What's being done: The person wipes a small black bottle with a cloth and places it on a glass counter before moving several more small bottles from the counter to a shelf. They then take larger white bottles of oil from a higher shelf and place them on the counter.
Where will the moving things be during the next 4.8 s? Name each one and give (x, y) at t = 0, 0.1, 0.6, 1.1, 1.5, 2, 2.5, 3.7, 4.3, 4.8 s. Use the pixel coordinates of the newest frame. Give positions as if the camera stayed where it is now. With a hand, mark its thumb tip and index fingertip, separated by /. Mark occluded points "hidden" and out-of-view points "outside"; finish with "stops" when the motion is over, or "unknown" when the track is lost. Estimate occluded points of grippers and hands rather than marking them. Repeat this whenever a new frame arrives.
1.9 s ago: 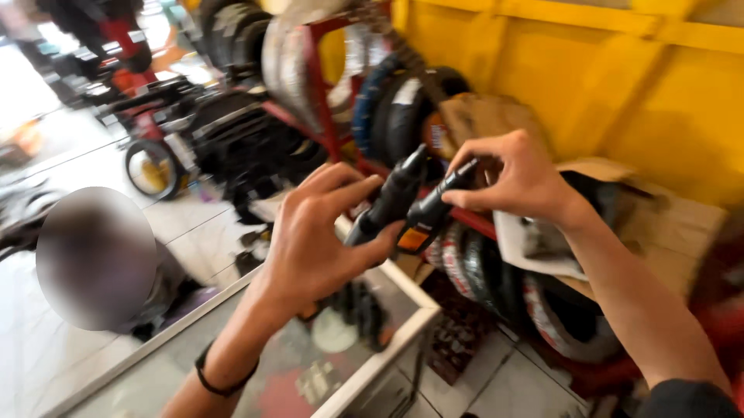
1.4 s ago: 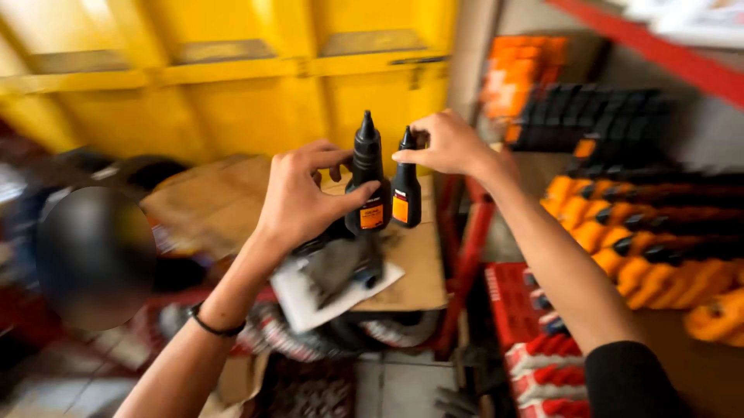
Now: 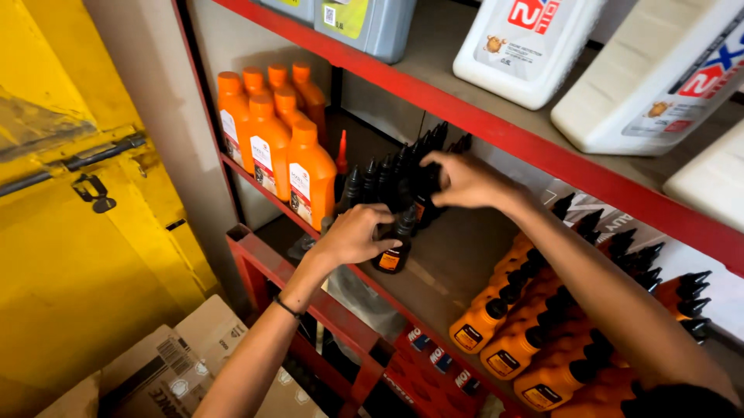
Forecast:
small black bottle with orange label: (395, 244) (395, 245) (396, 254) (396, 255) (394, 260) (385, 261) (380, 245) (398, 210) (378, 236) hidden
left hand: (397, 247)/(392, 229) (396, 247)/(394, 227) (399, 260)/(406, 234) (400, 268)/(406, 239) (392, 266)/(397, 241) (382, 266)/(389, 241) (379, 251)/(384, 227) (391, 229)/(392, 198) (338, 320)/(337, 282) outside
right hand: (438, 199)/(429, 162) (438, 215)/(418, 163) (399, 235)/(380, 209) (386, 236)/(380, 229) (390, 242)/(395, 236) (392, 255)/(383, 242) (424, 212)/(415, 190) (404, 183)/(403, 176) (358, 229)/(363, 194) unknown

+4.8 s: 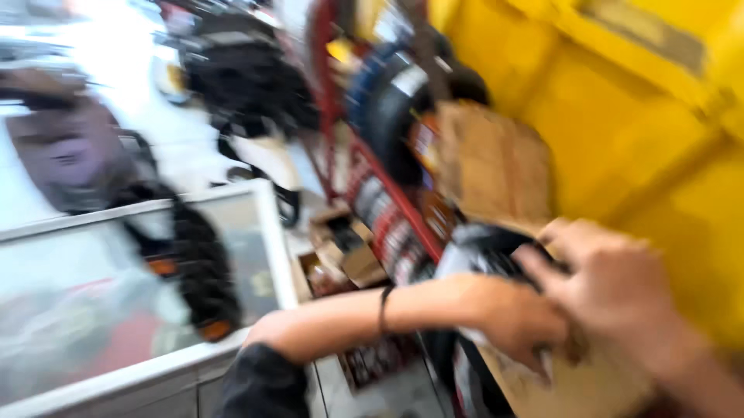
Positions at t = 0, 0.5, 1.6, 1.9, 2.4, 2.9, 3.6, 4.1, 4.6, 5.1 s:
small black bottle with orange label: (151, 246) (151, 246) (153, 250) (166, 251) (191, 285) (385, 339) outside outside outside outside
small black bottle with orange label: (213, 308) (213, 308) (210, 311) (213, 316) (270, 318) (453, 367) outside outside outside outside
left hand: (559, 405)/(595, 382) (181, 378)/(217, 334) (155, 246)/(142, 212) (168, 245)/(159, 226) (180, 301)/(179, 269) (376, 362)/(397, 321) outside outside outside outside
right hand: (512, 252)/(546, 237) (252, 267)/(272, 253) (207, 299)/(201, 277) (206, 313)/(199, 286) (267, 316)/(278, 288) (455, 369)/(488, 350) outside outside outside unknown

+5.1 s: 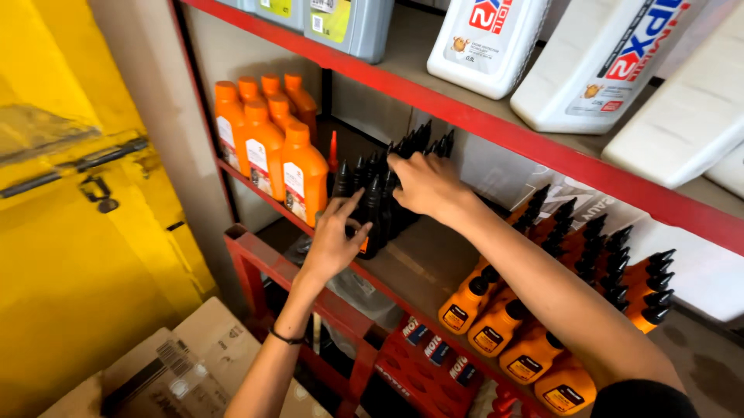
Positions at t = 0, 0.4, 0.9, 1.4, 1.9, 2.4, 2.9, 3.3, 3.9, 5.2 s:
small black bottle with orange label: (369, 223) hidden hidden hidden hidden hidden hidden hidden hidden (401, 169)
left hand: (369, 227)/(363, 188) (326, 313)/(314, 290) unknown
right hand: (401, 192)/(395, 163) (275, 288)/(282, 249) unknown

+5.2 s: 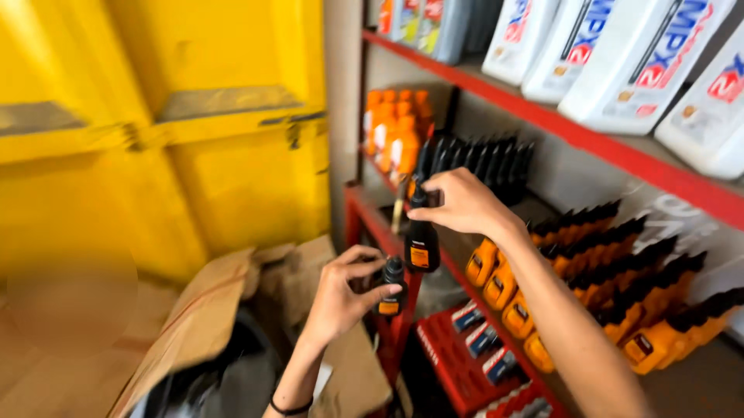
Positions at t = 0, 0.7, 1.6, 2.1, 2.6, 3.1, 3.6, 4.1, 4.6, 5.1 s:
small black bottle with orange label: (391, 289) (421, 212) (435, 220) (451, 207) (489, 205) (529, 195) (534, 194) (531, 195) (529, 190) (522, 186)
small black bottle with orange label: (421, 236) (524, 203) (536, 210) hidden hidden hidden (549, 184) hidden hidden hidden
left hand: (397, 292)/(389, 265) (424, 201)/(424, 188) (439, 208)/(439, 195) (455, 194)/(458, 181) (461, 195)/(466, 176) (437, 204)/(443, 192) (423, 216)/(432, 205) (420, 218)/(426, 208) (415, 222)/(424, 211) (421, 221)/(428, 209)
right hand: (413, 214)/(426, 199) (531, 181)/(554, 181) (538, 191)/(545, 175) (488, 182)/(482, 166) (504, 176)/(508, 173) (538, 169)/(551, 165) (556, 167)/(563, 169) (540, 175)/(542, 173) (536, 170)/(547, 167) (527, 162)/(540, 152)

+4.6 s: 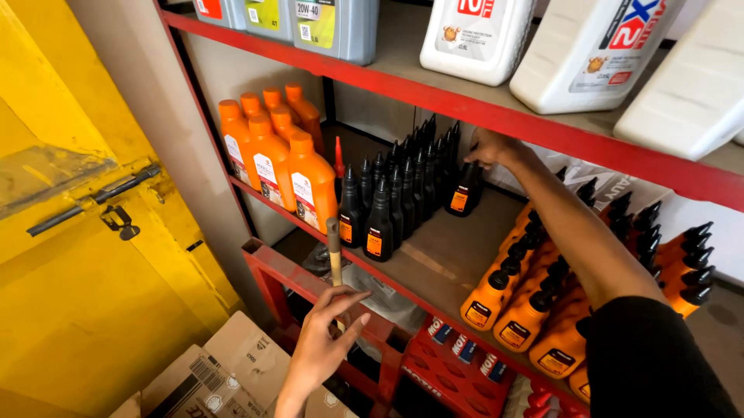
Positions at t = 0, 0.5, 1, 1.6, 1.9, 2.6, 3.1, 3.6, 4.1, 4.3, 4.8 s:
small black bottle with orange label: hidden hidden hidden hidden hidden hidden hidden hidden outside (510, 283) (474, 197)
small black bottle with orange label: hidden hidden hidden hidden hidden hidden hidden hidden outside outside (443, 262)
left hand: (367, 320)/(371, 293) (378, 321)/(381, 296) (334, 402)/(327, 372) unknown
right hand: (466, 162)/(475, 154) (461, 160)/(472, 143) (302, 379)/(315, 337) unknown

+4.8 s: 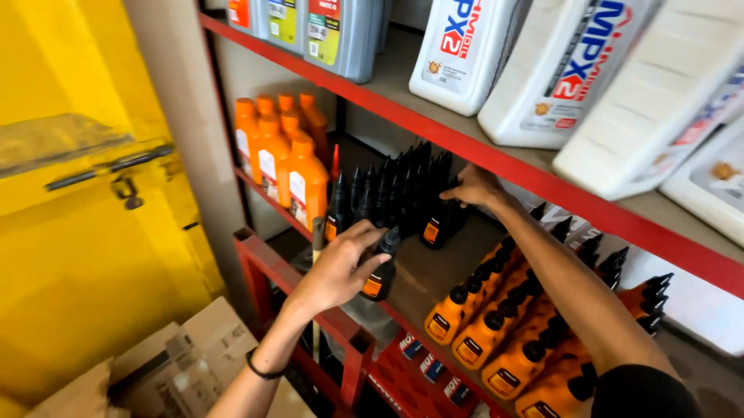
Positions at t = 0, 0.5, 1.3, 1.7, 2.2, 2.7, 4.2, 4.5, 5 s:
small black bottle with orange label: (379, 267) (398, 241) (426, 231) (427, 216) (420, 236) stops
left hand: (386, 260)/(390, 234) (404, 231)/(406, 213) (412, 256)/(409, 219) (402, 271)/(403, 238) outside/(340, 381) unknown
right hand: (443, 196)/(460, 182) (430, 185)/(442, 163) (428, 209)/(429, 200) (431, 195)/(435, 174) (271, 325)/(278, 291) unknown

